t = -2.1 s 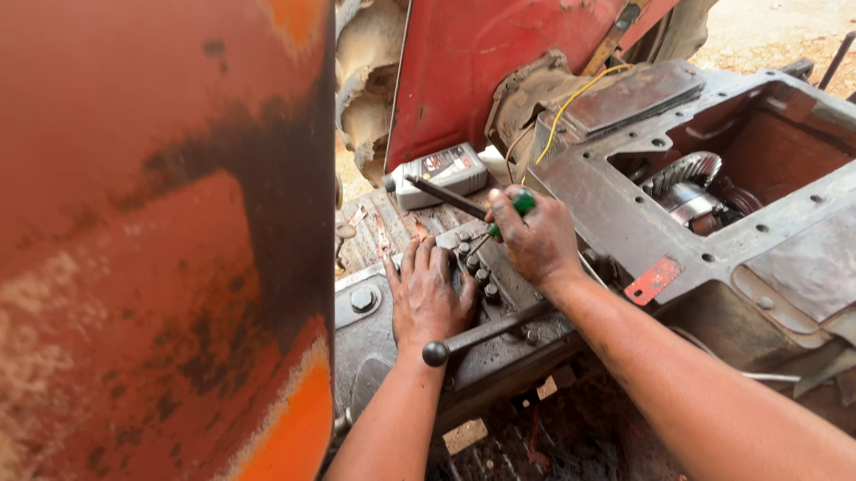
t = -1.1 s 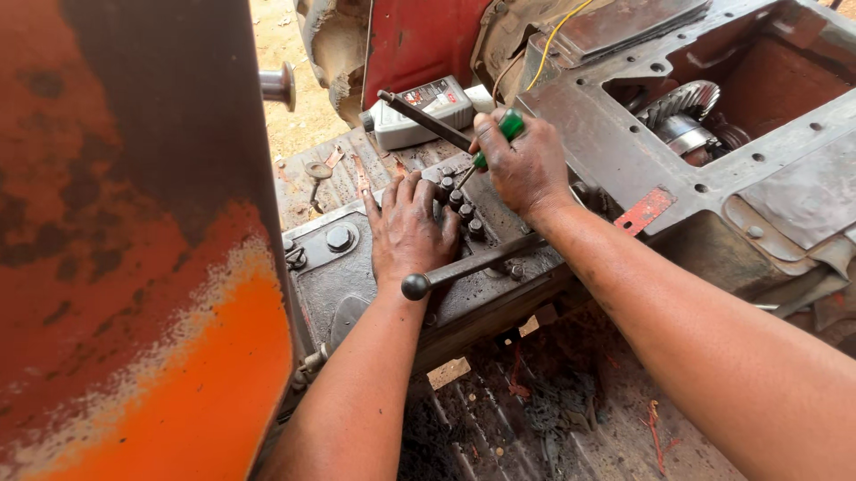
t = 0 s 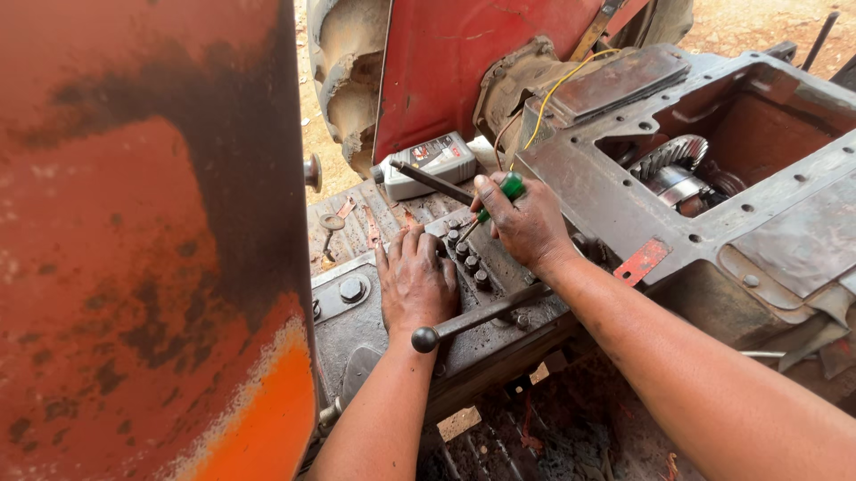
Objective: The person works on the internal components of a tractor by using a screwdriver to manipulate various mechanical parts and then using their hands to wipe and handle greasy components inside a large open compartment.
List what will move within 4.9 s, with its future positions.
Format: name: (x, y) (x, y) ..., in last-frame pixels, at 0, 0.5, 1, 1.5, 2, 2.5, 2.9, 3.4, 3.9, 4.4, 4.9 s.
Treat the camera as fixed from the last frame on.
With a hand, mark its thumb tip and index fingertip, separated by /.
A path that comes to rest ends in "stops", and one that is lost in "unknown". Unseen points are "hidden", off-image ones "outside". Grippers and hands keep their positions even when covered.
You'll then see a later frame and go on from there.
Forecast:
right hand: (482, 179)/(478, 212) (482, 179)/(484, 213) (464, 190)/(472, 214) (488, 174)/(502, 211) (477, 180)/(477, 213) (465, 188)/(469, 208) (473, 171)/(476, 196) (476, 188)/(484, 199) (462, 204)/(466, 204) (482, 178)/(486, 194) (479, 179)/(484, 193)

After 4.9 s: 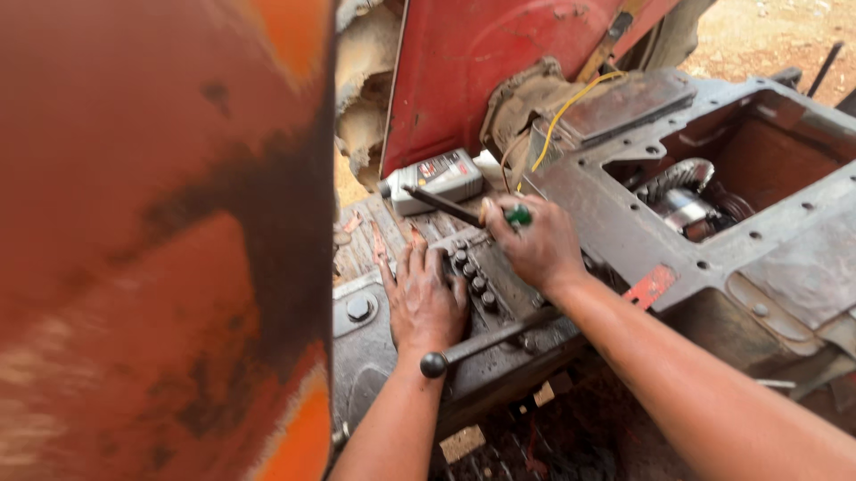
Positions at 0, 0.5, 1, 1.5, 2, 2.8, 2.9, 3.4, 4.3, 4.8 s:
green-handled screwdriver: (503, 223) (504, 231) (533, 237) (555, 310) (561, 427) (556, 426) (577, 384) (584, 352) (600, 353) (546, 396)
right hand: (489, 201)/(493, 214) (491, 209)/(495, 227) (513, 220)/(514, 246) (560, 299)/(546, 278) (561, 422)/(544, 416) (575, 389)/(544, 401) (598, 379)/(561, 387) (582, 342)/(561, 334) (586, 335)/(575, 349) (529, 375)/(530, 369)

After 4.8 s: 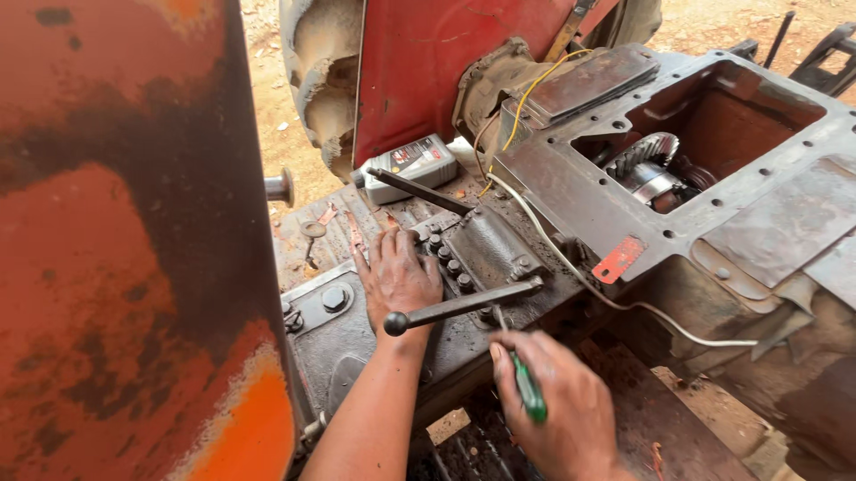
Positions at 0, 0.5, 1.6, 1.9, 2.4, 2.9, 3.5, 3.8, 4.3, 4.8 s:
green-handled screwdriver: (519, 367) (570, 358) (512, 243) (500, 249) (493, 240) (497, 235) (504, 237) (498, 229) (484, 253) (498, 242)
left hand: (427, 259)/(405, 232) (427, 260)/(409, 235) (433, 262)/(409, 236) (428, 259)/(408, 238) (428, 260)/(408, 238) (425, 256)/(405, 234) (432, 253)/(418, 243) (455, 287)/(442, 283) (484, 326)/(470, 296) (484, 326)/(475, 299)
right hand: (502, 349)/(504, 343) (543, 338)/(530, 339) (485, 210)/(495, 240) (480, 216)/(501, 244) (467, 218)/(491, 243) (481, 206)/(493, 239) (483, 206)/(493, 235) (480, 205)/(491, 236) (460, 224)/(482, 244) (476, 212)/(494, 241)

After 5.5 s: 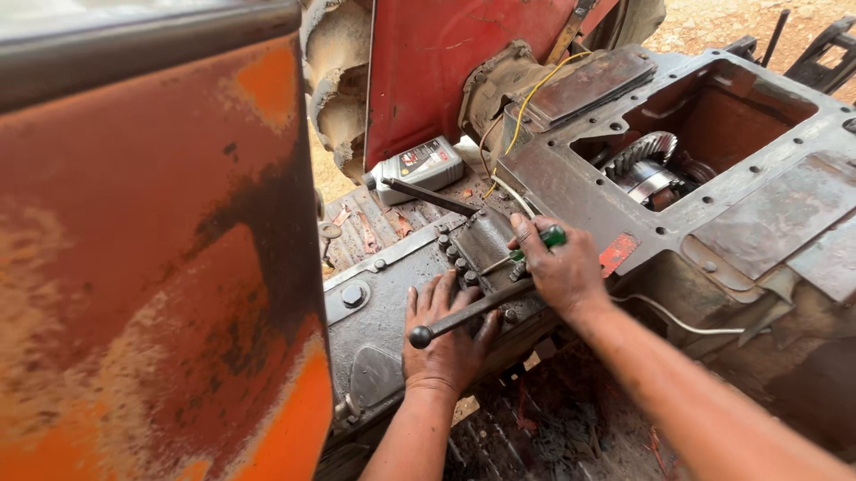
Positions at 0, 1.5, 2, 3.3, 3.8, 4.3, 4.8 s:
green-handled screwdriver: (522, 251) (504, 272) (474, 238) (497, 232) (502, 231) (500, 236) (496, 240)
left hand: (496, 314)/(475, 283) (502, 313)/(452, 273) (500, 316)/(452, 280) (496, 313)/(450, 277) stops
right hand: (511, 224)/(509, 254) (485, 245)/(503, 267) (458, 209)/(472, 232) (489, 205)/(496, 234) (487, 202)/(487, 229) (495, 204)/(494, 231) (491, 196)/(490, 221)

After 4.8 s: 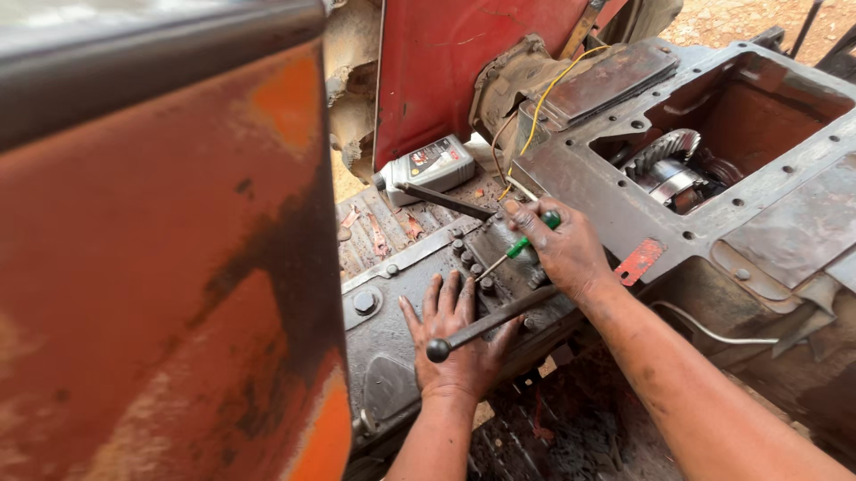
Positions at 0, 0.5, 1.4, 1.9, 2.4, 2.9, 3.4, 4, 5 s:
green-handled screwdriver: (518, 246) (522, 232) (516, 236) (503, 213) (511, 225) (482, 215) (481, 204) (479, 252) (500, 244)
right hand: (513, 200)/(511, 226) (525, 172)/(512, 205) (507, 200)/(517, 242) (489, 190)/(495, 223) (495, 194)/(496, 226) (453, 202)/(485, 224) (449, 210)/(480, 225) (452, 247)/(488, 259) (482, 225)/(492, 254)

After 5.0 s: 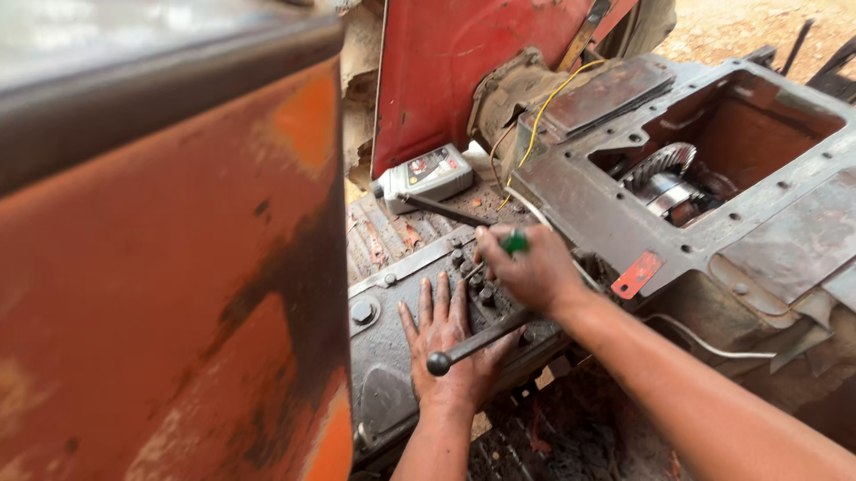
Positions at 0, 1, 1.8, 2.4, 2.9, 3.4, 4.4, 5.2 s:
green-handled screwdriver: (498, 254) (511, 219) (507, 222) (509, 228) (518, 243) (512, 229) (488, 219) (505, 206)
left hand: (525, 334)/(452, 277) (516, 337)/(466, 280) (520, 321)/(460, 267) (517, 316)/(457, 264) (521, 319)/(462, 264) (519, 327)/(456, 266) (522, 321)/(451, 266) (525, 317)/(448, 252)
right hand: (481, 234)/(489, 263) (484, 217)/(493, 219) (481, 210)/(512, 237) (486, 212)/(500, 243) (496, 210)/(517, 240) (492, 192)/(503, 228) (468, 193)/(475, 223) (500, 169)/(502, 205)

